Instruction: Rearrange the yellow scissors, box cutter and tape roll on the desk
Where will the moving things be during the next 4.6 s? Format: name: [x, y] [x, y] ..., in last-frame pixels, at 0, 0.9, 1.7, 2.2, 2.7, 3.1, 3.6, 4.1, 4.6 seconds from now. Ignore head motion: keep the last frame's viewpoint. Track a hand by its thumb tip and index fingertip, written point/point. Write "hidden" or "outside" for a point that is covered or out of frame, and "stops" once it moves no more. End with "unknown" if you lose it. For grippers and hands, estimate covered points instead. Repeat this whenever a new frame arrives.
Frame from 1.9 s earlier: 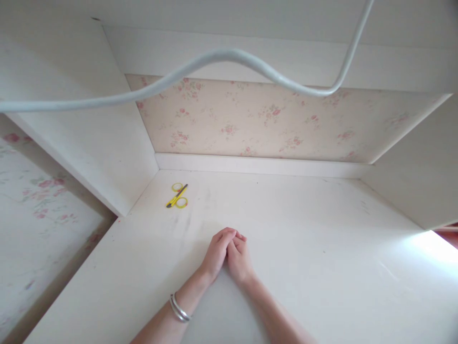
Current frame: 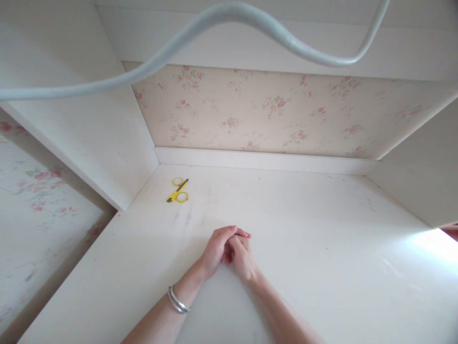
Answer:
right hand: [227, 235]/[225, 255] [226, 239]/[224, 265] stops

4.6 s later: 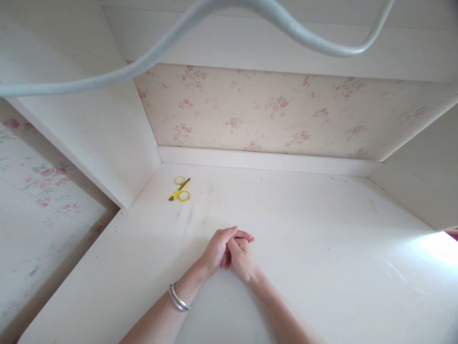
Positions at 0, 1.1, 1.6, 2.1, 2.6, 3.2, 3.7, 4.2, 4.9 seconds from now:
yellow box cutter: [179, 189] [182, 187] [203, 201] [239, 221] [242, 225] stops
yellow tape roll: [180, 180] [181, 181] [195, 196] [230, 215] [228, 216] [228, 220] [231, 221] [230, 221] [252, 218]
yellow tape roll: [184, 196] [184, 197] [207, 210] [252, 231] [255, 222] [253, 219] [251, 221] [249, 221] [252, 224]
left hand: [236, 227]/[250, 238] [183, 192]/[185, 184] [207, 206]/[203, 201] [242, 223]/[237, 216] [231, 228]/[227, 220] [233, 228]/[231, 223] [237, 230]/[234, 223] [233, 229]/[231, 224] [244, 225]/[248, 218]
right hand: [226, 234]/[224, 262] [226, 227]/[220, 255] [224, 228]/[218, 254] [257, 239]/[250, 228] [258, 230]/[253, 220] [261, 229]/[254, 219] [256, 229]/[250, 223] [258, 228]/[255, 216] [260, 230]/[251, 218]

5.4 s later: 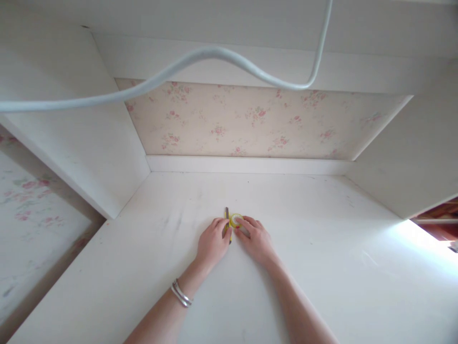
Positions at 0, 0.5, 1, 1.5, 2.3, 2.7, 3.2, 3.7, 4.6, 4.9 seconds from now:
yellow box cutter: [228, 225] [228, 225] [228, 225] [228, 225] [229, 226] [274, 224] [291, 227] [287, 226] stops
yellow tape roll: [235, 220] [238, 222] [239, 223] [255, 217] [284, 219] [300, 220] stops
yellow tape roll: [235, 224] [238, 226] [238, 227] [254, 221] [283, 223] [300, 224] stops
left hand: [229, 228]/[231, 221] [230, 230]/[233, 224] [231, 230]/[232, 224] [230, 229]/[229, 232] [233, 234]/[230, 234] [279, 236]/[276, 233] [290, 234]/[282, 234] [222, 223]/[228, 235] stops
right hand: [240, 230]/[236, 220] [239, 231]/[241, 215] [238, 231]/[241, 216] [255, 224]/[260, 210] unknown

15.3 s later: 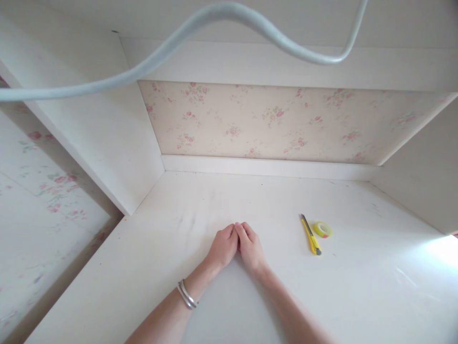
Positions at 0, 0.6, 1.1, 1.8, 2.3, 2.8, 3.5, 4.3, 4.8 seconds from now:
yellow box cutter: [311, 234] [311, 234] [313, 236] [260, 216] [195, 210] [191, 208] [192, 207] [193, 205] [185, 188]
yellow tape roll: [323, 228] [323, 228] [323, 228] [318, 227] [302, 222] [200, 213] [188, 202] [190, 198] [181, 186]
yellow tape roll: [322, 232] [322, 232] [322, 232] [319, 232] [301, 227] [197, 217] [194, 218] [194, 217] [187, 198]
left hand: [237, 225]/[243, 236] [238, 225]/[244, 238] [300, 266]/[297, 249] [255, 223]/[258, 218] [192, 219]/[192, 213] [186, 218]/[188, 216] [189, 208]/[191, 206] [194, 214]/[198, 201] [188, 195]/[190, 189]
right hand: [238, 225]/[237, 237] [239, 224]/[238, 238] [337, 233]/[324, 234] [314, 233]/[329, 222] [295, 228]/[306, 219] [199, 222]/[203, 206] [215, 242]/[214, 232] stops

